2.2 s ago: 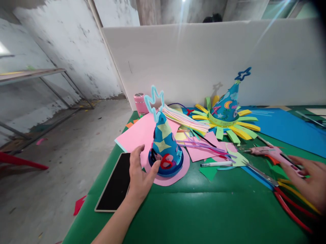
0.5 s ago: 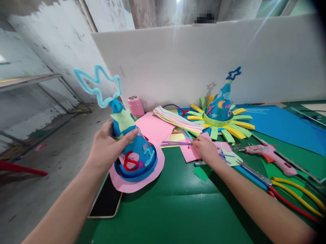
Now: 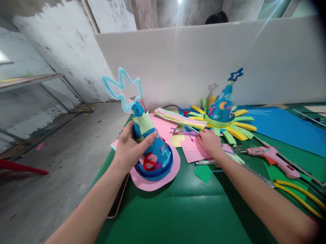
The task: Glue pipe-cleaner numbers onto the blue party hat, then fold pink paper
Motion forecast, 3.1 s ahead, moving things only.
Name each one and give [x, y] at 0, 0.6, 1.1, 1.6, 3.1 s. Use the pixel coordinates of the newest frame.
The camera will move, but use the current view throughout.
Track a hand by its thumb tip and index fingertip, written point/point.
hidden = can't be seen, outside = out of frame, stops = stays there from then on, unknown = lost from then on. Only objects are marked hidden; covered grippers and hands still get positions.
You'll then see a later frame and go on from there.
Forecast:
blue party hat with pink brim and light blue star: [151, 149] [169, 152] stops
bunch of purple and pink pipe cleaners: [193, 134] [194, 133] [212, 159] stops
bundle of pastel paper strips: [181, 119] [181, 119] [176, 118] [173, 113] [169, 115]
left hand: [155, 134]/[147, 125] [175, 139]/[167, 131] [171, 149]/[157, 128] [148, 162]/[144, 151] unknown
right hand: [199, 137]/[200, 135] [199, 132]/[200, 131] [186, 128]/[188, 116] [188, 116]/[186, 110] [184, 201]/[175, 184]

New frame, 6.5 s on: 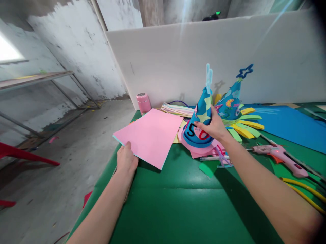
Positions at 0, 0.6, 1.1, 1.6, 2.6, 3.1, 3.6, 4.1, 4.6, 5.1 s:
stack of pink and light blue paper: [150, 137] [144, 139] [150, 143] [152, 144] [157, 133] stops
smartphone: [113, 188] [113, 188] [113, 188] [113, 188] [113, 188] [123, 176] [118, 184] [120, 184] [114, 198] [110, 199]
left hand: [131, 142]/[132, 138] [128, 153]/[127, 146] [135, 157]/[135, 149] [138, 158]/[138, 150] [146, 175]/[141, 164] [127, 181]/[113, 168] [127, 177]/[116, 164] [129, 177]/[111, 162] [118, 202]/[103, 186] [117, 209]/[112, 200]
right hand: [196, 123]/[202, 106] [193, 120]/[200, 104] [196, 128]/[209, 104] [197, 142]/[200, 126] [172, 156]/[172, 159] [169, 158]/[169, 154] [169, 158]/[170, 155] [170, 158]/[171, 154] [169, 158]/[173, 161] [169, 158]/[173, 161]

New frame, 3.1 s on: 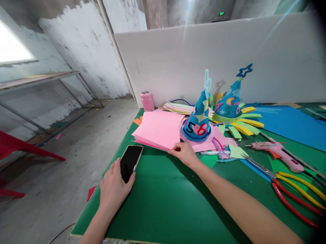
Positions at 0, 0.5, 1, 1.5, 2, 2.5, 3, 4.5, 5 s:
smartphone: [129, 164] [124, 170] [126, 170] [121, 181] [117, 182] [117, 179] [121, 172] stops
left hand: [132, 170]/[119, 159] [131, 167]/[122, 155] [133, 166]/[118, 153] [124, 187]/[110, 173] [122, 193]/[118, 186] [117, 183]/[114, 177] [126, 179]/[122, 171] [129, 180]/[126, 171] [125, 183]/[114, 167]
right hand: [170, 151]/[170, 148] [171, 152]/[171, 149] [172, 152]/[172, 148] [171, 151]/[174, 154] stops

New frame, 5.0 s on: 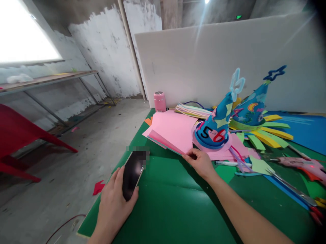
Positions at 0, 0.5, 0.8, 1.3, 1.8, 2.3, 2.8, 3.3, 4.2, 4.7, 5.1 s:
pink paper sheet: [167, 143] [167, 145] [167, 146] [177, 138] [187, 145] [188, 145] [189, 145] [189, 144] [192, 142] [188, 144] [188, 143]
smartphone: [133, 174] [138, 177] [136, 180] [131, 185] [130, 186] [132, 184] [135, 179] stops
left hand: [134, 185]/[125, 166] [139, 188]/[132, 169] [137, 190]/[131, 173] [132, 198]/[129, 185] [134, 202]/[135, 190] [138, 201]/[137, 187] [136, 199]/[134, 184] [139, 172]/[138, 164] [162, 141]/[161, 141] [142, 154]/[143, 149] [144, 175]/[146, 165]
right hand: [184, 156]/[187, 159] [184, 156]/[187, 160] [185, 155]/[188, 161] [204, 156]/[203, 153] [220, 170]/[219, 166] [223, 173]/[223, 170] [222, 172]/[223, 169] [224, 172]/[224, 168] [224, 169]/[224, 166] [222, 169]/[222, 166] [222, 170]/[222, 167]

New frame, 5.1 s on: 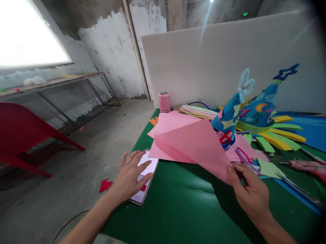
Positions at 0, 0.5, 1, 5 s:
pink paper sheet: [194, 144] [194, 143] [194, 143] [228, 184]
left hand: [150, 174]/[152, 164] [152, 171]/[154, 161] [148, 186]/[150, 171] [188, 166]/[191, 161]
right hand: [229, 171]/[228, 168] [229, 171]/[228, 168] [229, 171]/[228, 168] outside

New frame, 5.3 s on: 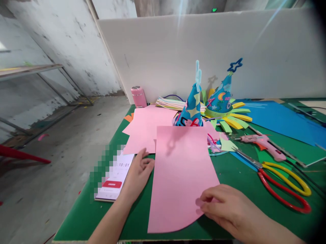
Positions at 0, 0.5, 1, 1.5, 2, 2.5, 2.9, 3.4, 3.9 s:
pink paper sheet: [182, 176] [184, 167] [184, 163] [184, 163] [184, 164] [186, 164] [186, 164] stops
left hand: [155, 159]/[149, 149] [167, 211]/[173, 212] [165, 190]/[164, 182] [200, 236]/[194, 201] [200, 243]/[195, 208] outside/[196, 208] outside/[195, 208] [192, 226]/[194, 209] [147, 211]/[149, 194]
right hand: [209, 209]/[202, 212] [212, 209]/[204, 210] [209, 191]/[202, 182] [209, 191]/[202, 182] [216, 190]/[209, 176] [219, 193]/[213, 173] [222, 197]/[216, 174] [196, 225]/[184, 203] [192, 224]/[182, 206]

